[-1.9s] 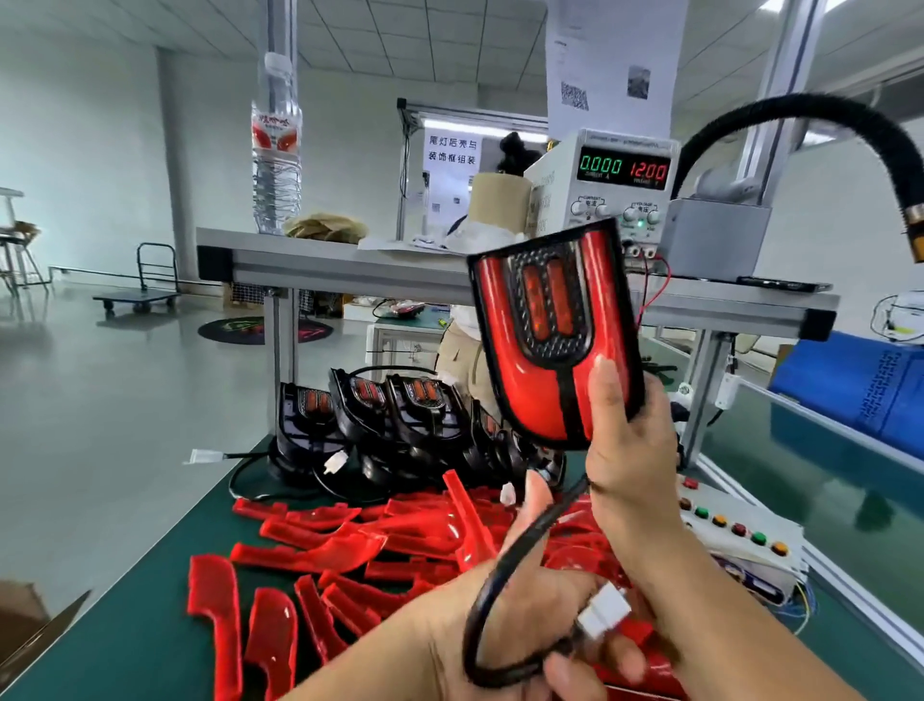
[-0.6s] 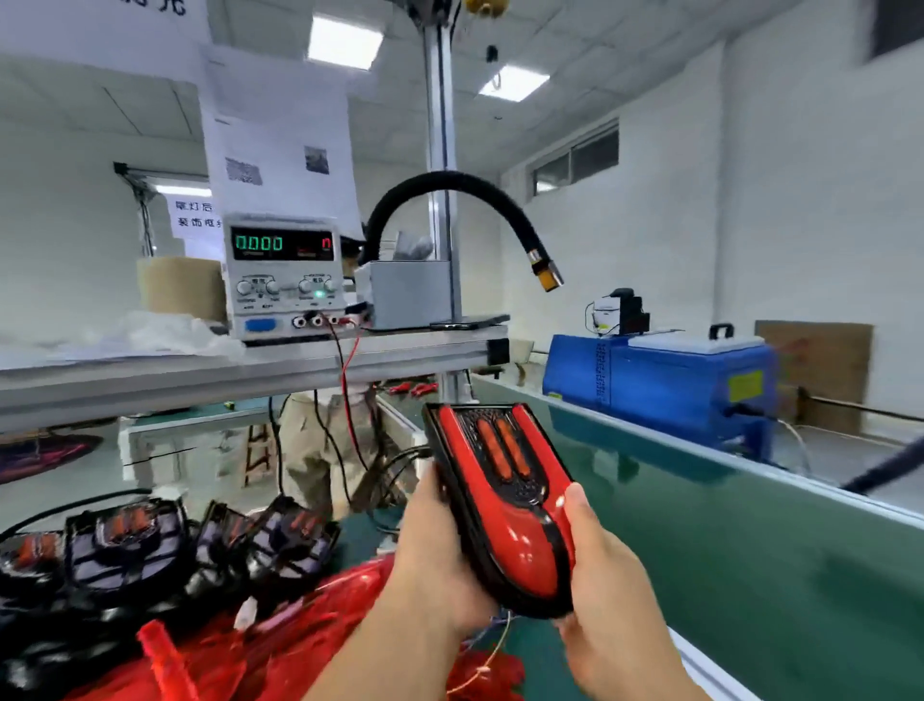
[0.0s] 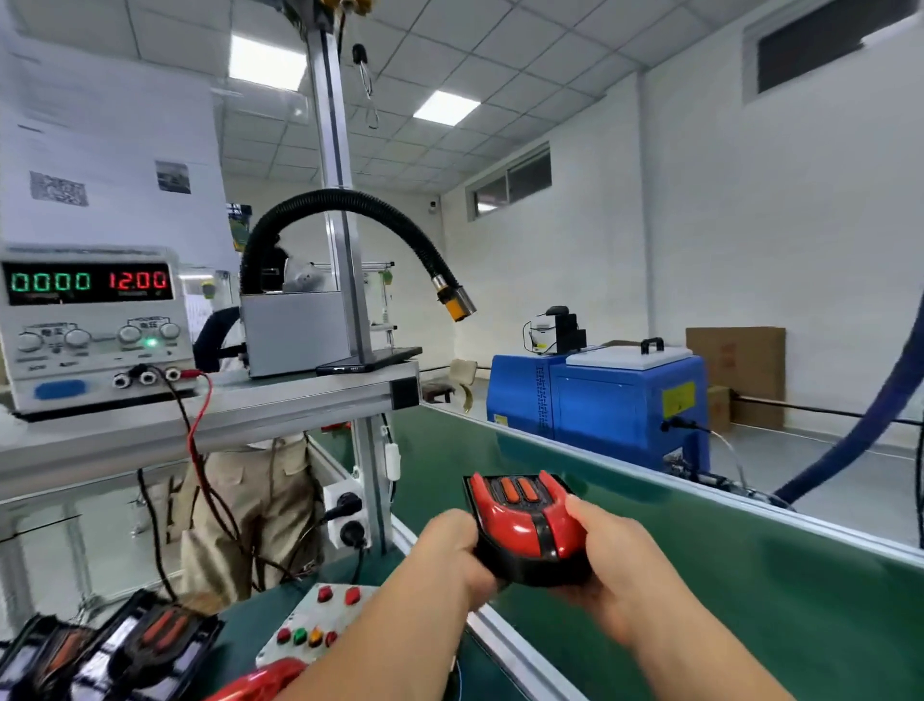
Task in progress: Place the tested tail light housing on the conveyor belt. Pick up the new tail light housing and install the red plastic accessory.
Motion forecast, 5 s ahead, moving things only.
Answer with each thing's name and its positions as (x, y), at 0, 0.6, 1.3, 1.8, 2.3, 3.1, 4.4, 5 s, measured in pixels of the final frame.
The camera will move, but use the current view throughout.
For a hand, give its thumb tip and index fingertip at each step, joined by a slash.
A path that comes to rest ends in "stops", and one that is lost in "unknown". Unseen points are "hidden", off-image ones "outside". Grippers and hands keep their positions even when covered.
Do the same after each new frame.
red and black assembled tail light: (525, 526) (495, 491) (502, 481) outside outside outside hidden hidden
left hand: (490, 524)/(527, 519) (477, 487)/(478, 460) (465, 503)/(478, 492) (865, 698)/(890, 681) outside unknown
right hand: (552, 503)/(538, 517) (542, 502)/(510, 498) (529, 484)/(521, 470) outside unknown

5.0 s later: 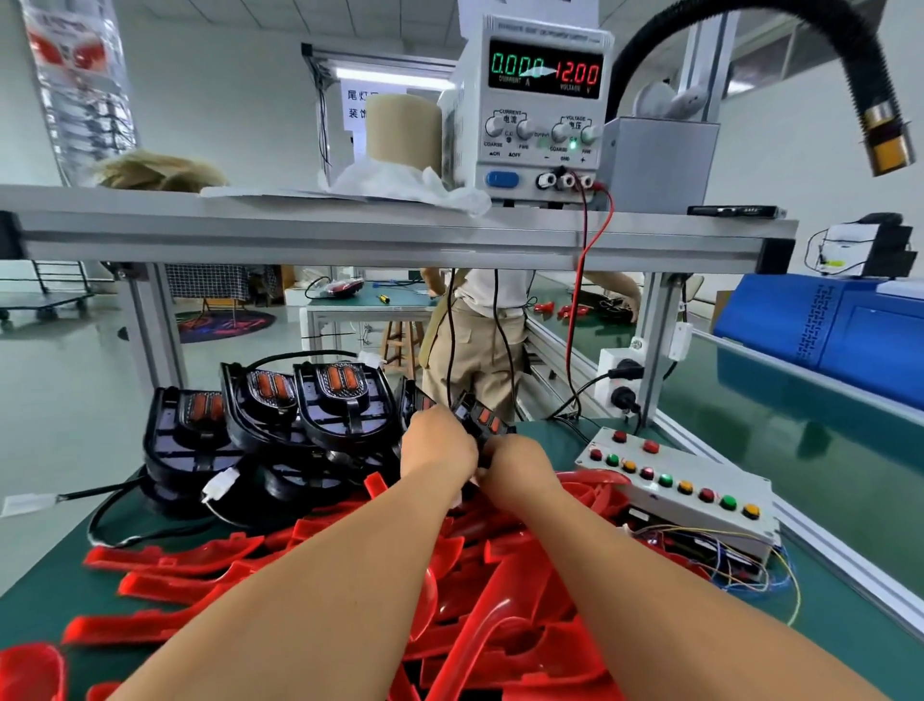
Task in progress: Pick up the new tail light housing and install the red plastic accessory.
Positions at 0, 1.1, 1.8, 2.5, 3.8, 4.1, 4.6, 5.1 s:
black tail light housing with cable: (476, 429) (403, 520) (333, 560) (355, 566) (371, 593) (366, 608) stops
curved red plastic cover: hidden outside outside (380, 508) (379, 531) (374, 544) (372, 550) (372, 555)
left hand: (454, 434)/(443, 429) (304, 389)/(400, 437) (227, 563)/(294, 536) (240, 542)/(263, 503) (260, 562)/(280, 499) (266, 550)/(304, 502) (276, 550)/(304, 526) (274, 556)/(303, 528)
right hand: (481, 466)/(483, 467) (522, 665)/(514, 620) outside (471, 492)/(443, 514) (440, 553)/(451, 511) (439, 564)/(430, 530) (441, 555)/(424, 535) (444, 563)/(427, 531)

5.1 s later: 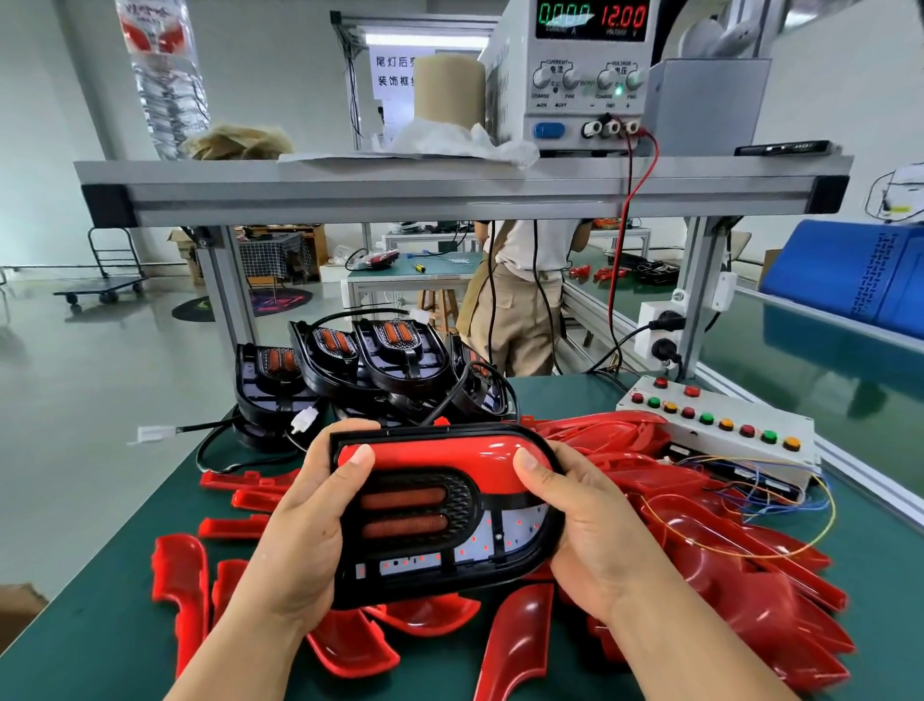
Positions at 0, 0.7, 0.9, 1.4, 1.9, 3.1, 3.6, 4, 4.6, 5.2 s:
black tail light housing with cable: (445, 512) (448, 512) (451, 505) (466, 465) (482, 457) (486, 443) (488, 440) (482, 446) (470, 457) (471, 457)
curved red plastic cover: (450, 455) (452, 455) (453, 450) (478, 420) (499, 413) (509, 402) (508, 400) (502, 405) (487, 415) (490, 415)
curved red plastic cover: (513, 650) (513, 650) (513, 650) (513, 650) (513, 650) (513, 650) (501, 650) (460, 486) (486, 502) (489, 507)
curved red plastic cover: (420, 614) (420, 614) (420, 614) (420, 614) (435, 586) (432, 557) (407, 601) stops
left hand: (372, 454)/(392, 436) (382, 445)/(398, 436) (393, 439)/(403, 427) (357, 498)/(359, 500) (450, 584)/(458, 554) (431, 530)/(449, 485) (476, 697)/(470, 676) (395, 545)/(445, 501) (415, 501)/(466, 486) (443, 526)/(464, 490)
right hand: (511, 461)/(492, 444) (516, 451)/(499, 441) (517, 446)/(495, 445) (542, 427)/(509, 433) (553, 426)/(525, 431) (559, 422)/(532, 430) (563, 422)/(536, 429) (557, 423)/(530, 432) (544, 427)/(517, 428) (546, 428)/(515, 429)

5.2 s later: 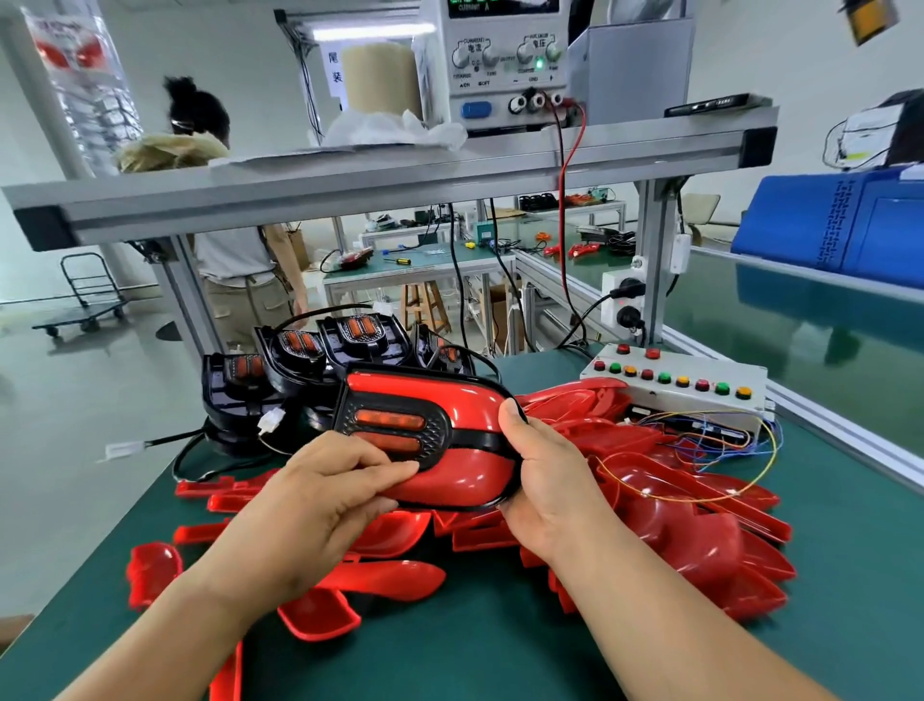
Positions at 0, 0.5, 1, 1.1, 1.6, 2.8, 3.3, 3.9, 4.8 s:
black tail light housing with cable: (427, 437) (426, 440) (420, 441) (421, 437) (419, 446) (403, 430) (414, 437) (408, 435) (412, 416)
curved red plastic cover: (440, 395) (437, 397) (433, 396) (435, 390) (430, 402) (413, 386) (423, 391) (412, 481) (421, 609)
curved red plastic cover: (445, 481) (445, 482) (429, 489) (429, 484) (431, 489) (409, 478) (420, 482) (421, 490) (419, 464)
left hand: (394, 503)/(418, 467) (385, 499)/(421, 459) (401, 491)/(396, 463) (391, 492)/(391, 472) (395, 497)/(387, 479) (349, 477)/(353, 417) (346, 484)/(366, 434) (341, 482)/(361, 440) (343, 456)/(360, 420)
right hand: (496, 401)/(469, 405) (493, 404)/(466, 407) (493, 403)/(463, 409) (495, 402)/(465, 408) (493, 404)/(463, 411) (446, 465)/(452, 408) (461, 463)/(457, 409) (459, 473)/(452, 413) (461, 437)/(459, 404)

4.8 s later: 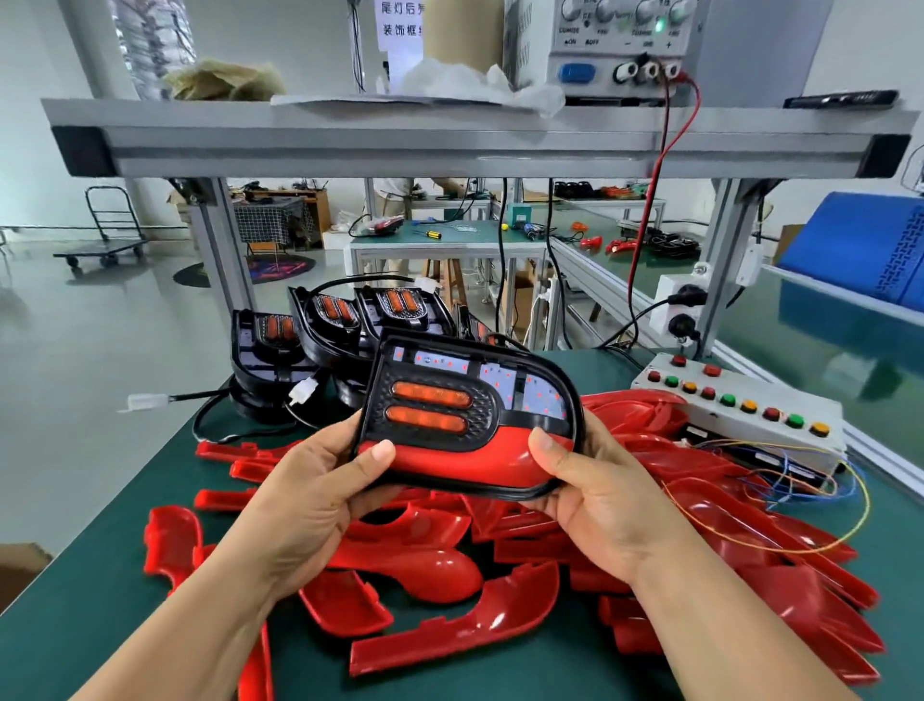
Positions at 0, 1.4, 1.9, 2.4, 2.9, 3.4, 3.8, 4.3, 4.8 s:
black tail light housing with cable: (469, 413) (454, 457) (452, 465) (468, 481) (471, 500) (463, 505) (458, 501) (463, 502) (454, 481)
curved red plastic cover: (465, 630) (511, 408) (476, 423) (480, 425) (482, 434) (475, 442) (469, 434) (472, 443) (466, 425)
curved red plastic cover: (465, 464) (452, 516) (455, 527) (474, 539) (482, 556) (472, 557) (467, 551) (473, 553) (461, 528)
left hand: (391, 448)/(410, 409) (386, 447)/(404, 414) (409, 445)/(409, 418) (380, 446)/(426, 430) (416, 464)/(400, 375) (404, 448)/(420, 418) (396, 435)/(403, 401) (392, 443)/(399, 408) (382, 428)/(383, 401)
right hand: (525, 445)/(518, 406) (585, 404)/(549, 430) (545, 415)/(554, 445) (564, 408)/(559, 412) (562, 403)/(551, 461) (554, 410)/(517, 431) (537, 418)/(516, 409) (576, 420)/(522, 425) (521, 458)/(523, 395)

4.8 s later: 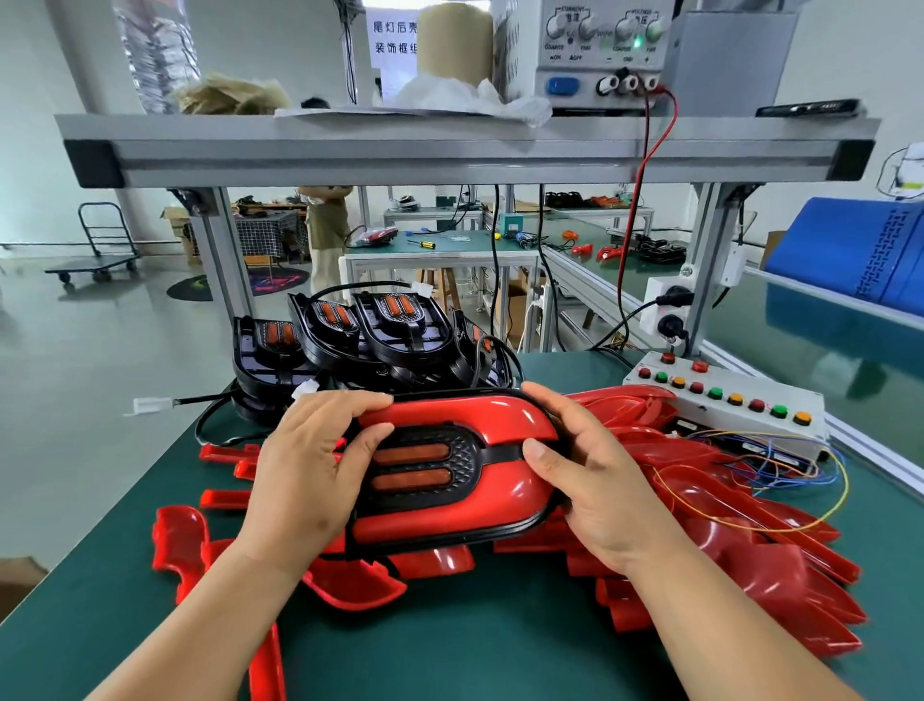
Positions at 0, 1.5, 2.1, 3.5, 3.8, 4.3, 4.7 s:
black tail light housing with cable: (455, 470) (458, 477) (461, 480) (455, 482) (462, 480) (437, 483) (423, 455)
curved red plastic cover: (465, 416) (465, 421) (468, 421) (465, 424) (470, 423) (446, 422) (424, 391)
curved red plastic cover: (462, 515) (469, 526) (473, 528) (462, 534) (469, 534) (446, 535) (434, 503)
left hand: (384, 422)/(385, 396) (381, 416)/(393, 402) (388, 414)/(412, 402) (378, 407)/(399, 397) (371, 399)/(414, 396) (359, 417)/(380, 399) (338, 404)/(374, 403)
right hand: (518, 446)/(519, 387) (533, 424)/(512, 408) (525, 412)/(511, 407) (525, 432)/(503, 420) (530, 422)/(501, 414) (557, 377)/(493, 408) (457, 374)/(457, 371)

